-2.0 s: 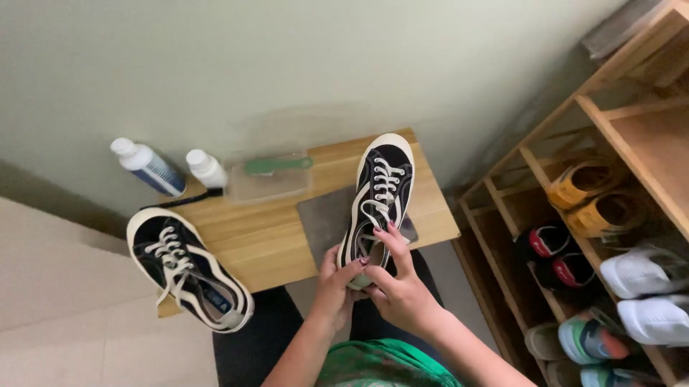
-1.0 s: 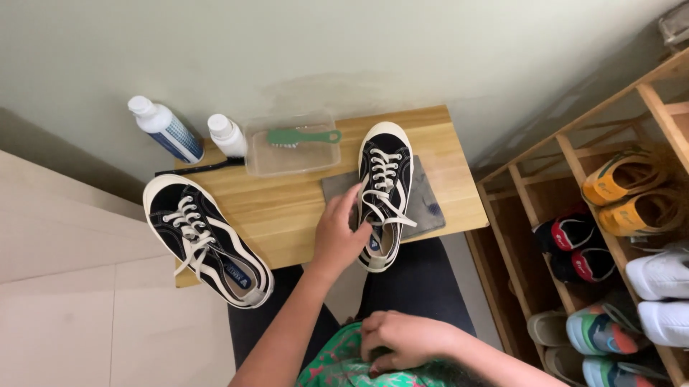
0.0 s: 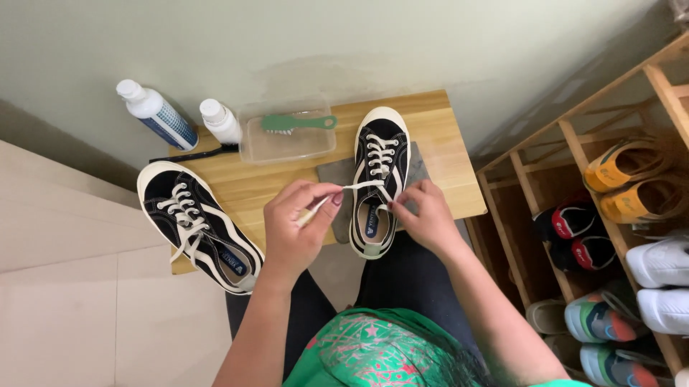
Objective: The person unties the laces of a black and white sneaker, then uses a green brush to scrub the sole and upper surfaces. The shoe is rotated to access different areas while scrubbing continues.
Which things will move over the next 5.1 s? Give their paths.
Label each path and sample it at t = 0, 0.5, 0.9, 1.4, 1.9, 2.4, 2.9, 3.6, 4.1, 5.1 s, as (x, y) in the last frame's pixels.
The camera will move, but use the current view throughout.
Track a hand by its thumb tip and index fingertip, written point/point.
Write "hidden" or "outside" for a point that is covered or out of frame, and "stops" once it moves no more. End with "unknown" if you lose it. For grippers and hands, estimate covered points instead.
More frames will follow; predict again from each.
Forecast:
black and white sneaker: (380, 181) (380, 181) (380, 181) (380, 180) (380, 174) (382, 181) (384, 178) (378, 165) (386, 171) (390, 186)
left hand: (341, 198)/(343, 190) (351, 212)/(375, 198) (356, 221)/(362, 219) (336, 224)/(329, 194) (366, 201)/(360, 180) (352, 194)/(351, 188) (354, 192)/(354, 148) (369, 179)/(383, 178) (388, 222)/(385, 207) (386, 255)/(364, 201)
right hand: (391, 206)/(398, 206) (391, 262)/(378, 251) (409, 224)/(400, 214) (380, 207)/(394, 155) (389, 203)/(388, 152) (406, 199)/(415, 150) (408, 192)/(407, 142) (392, 195)/(415, 167) (406, 207)/(410, 176) (411, 211)/(412, 181)

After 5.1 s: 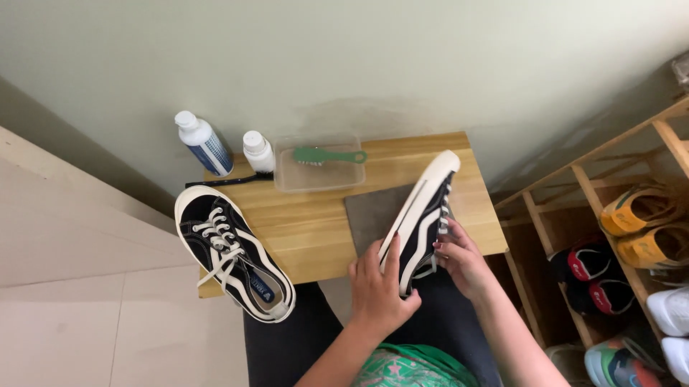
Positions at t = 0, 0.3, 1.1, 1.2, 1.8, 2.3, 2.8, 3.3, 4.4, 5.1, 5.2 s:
green scrub brush: (326, 156) (326, 156) (324, 155) (322, 156) (325, 161) (332, 174) (333, 171) (335, 175) (449, 205) (433, 230) (435, 228)
left hand: (415, 289)/(397, 235) (401, 275)/(387, 226) (400, 280)/(379, 232) (400, 278)/(378, 231) (399, 277)/(378, 231) (399, 278)/(378, 231) (400, 277)/(377, 232) (399, 279)/(378, 234) (394, 278)/(372, 238) (390, 282)/(375, 240) (390, 282)/(375, 240)
right hand: (437, 246)/(438, 217) (430, 243)/(433, 212) (347, 169)/(342, 149) (358, 162)/(343, 147) (347, 177)/(355, 177) (344, 196)/(357, 192) (349, 198)/(357, 203) (348, 200)/(362, 207) (466, 244)/(467, 227) (449, 266)/(459, 247) (449, 265)/(459, 248)

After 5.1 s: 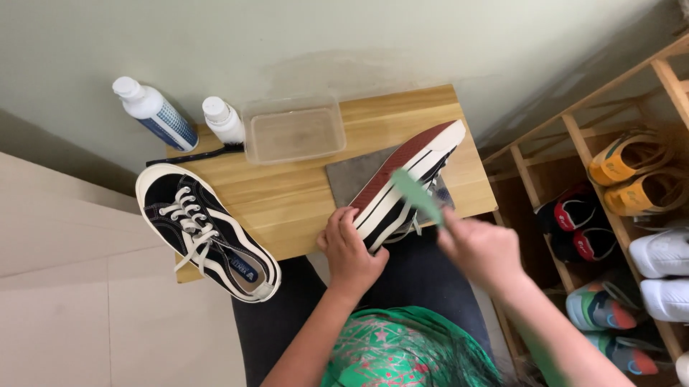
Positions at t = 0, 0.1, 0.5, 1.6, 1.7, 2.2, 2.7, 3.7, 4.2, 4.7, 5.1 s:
green scrub brush: (418, 196) (419, 193) (413, 199) (390, 199) (428, 166) (387, 214) (375, 230) (386, 208) (388, 210) (369, 223) (377, 215)
left hand: (375, 251)/(357, 210) (375, 251)/(357, 210) (377, 254)/(358, 211) (380, 253)/(359, 213) (381, 255)/(360, 213) (386, 252)/(357, 218) (387, 254)/(351, 220) (389, 247)/(349, 219) stops
right hand: (435, 231)/(445, 212) (435, 231)/(445, 213) (435, 236)/(440, 219) (414, 237)/(414, 216) (440, 204)/(446, 184) (408, 246)/(408, 226) (395, 264)/(398, 243) (402, 245)/(406, 226) (402, 245)/(408, 225) (394, 250)/(394, 232) (397, 252)/(399, 232)

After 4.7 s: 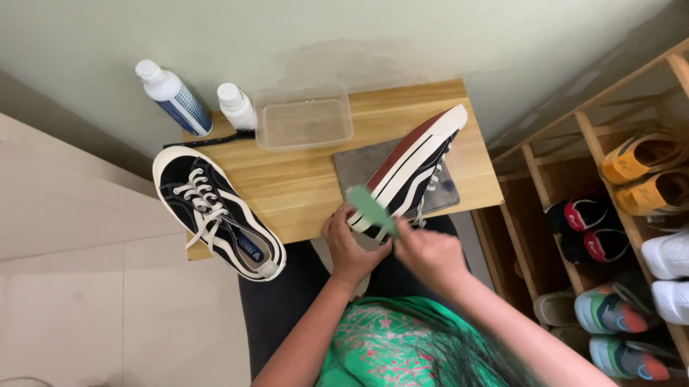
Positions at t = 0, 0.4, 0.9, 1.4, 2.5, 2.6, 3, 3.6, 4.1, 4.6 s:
green scrub brush: (374, 211) (381, 203) (424, 158) (444, 142) (458, 138) (474, 128) (445, 139) (456, 133) (426, 151) (468, 129)
left hand: (391, 238)/(352, 208) (389, 239)/(353, 206) (388, 240)/(354, 208) (380, 241)/(349, 203) (372, 236)/(345, 196) stops
right hand: (397, 238)/(398, 220) (401, 240)/(403, 220) (436, 195)/(445, 174) (458, 179)/(462, 160) (460, 178)/(468, 163) (465, 172)/(469, 158) (447, 181)/(452, 163) (460, 175)/(463, 162) (434, 187)/(440, 170) (460, 172)/(466, 160)

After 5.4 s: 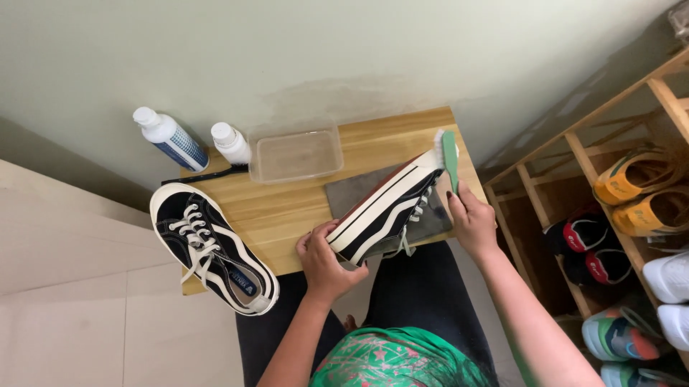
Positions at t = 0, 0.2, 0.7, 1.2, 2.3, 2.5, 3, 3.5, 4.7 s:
green scrub brush: (450, 160) (456, 149) (462, 154) (450, 162) (445, 161) (466, 150) (459, 154) (429, 170) (392, 182)
right hand: (448, 195)/(451, 181) (448, 187)/(452, 174) (456, 192)/(457, 180) (456, 193)/(450, 182) (449, 188)/(450, 199) (466, 179)/(464, 187) (460, 183)/(458, 191) (439, 200)/(448, 196) (405, 211)/(418, 209)

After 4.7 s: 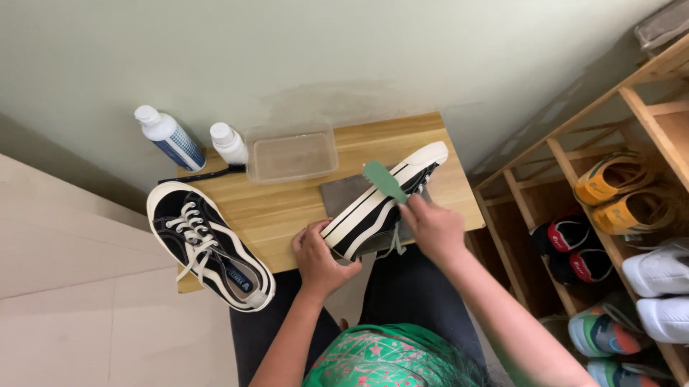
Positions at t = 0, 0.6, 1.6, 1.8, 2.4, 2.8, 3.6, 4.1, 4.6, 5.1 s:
green scrub brush: (385, 182) (427, 161) (454, 162) (448, 161) (451, 158) (458, 155) (457, 152) (453, 147) (456, 159) (458, 168)
right hand: (399, 209)/(411, 207) (435, 188)/(442, 196) (459, 186)/(459, 196) (460, 183)/(457, 195) (461, 181)/(457, 194) (467, 179)/(461, 194) (463, 174)/(462, 189) (457, 172)/(455, 187) (466, 182)/(465, 195) (471, 191)/(471, 202)

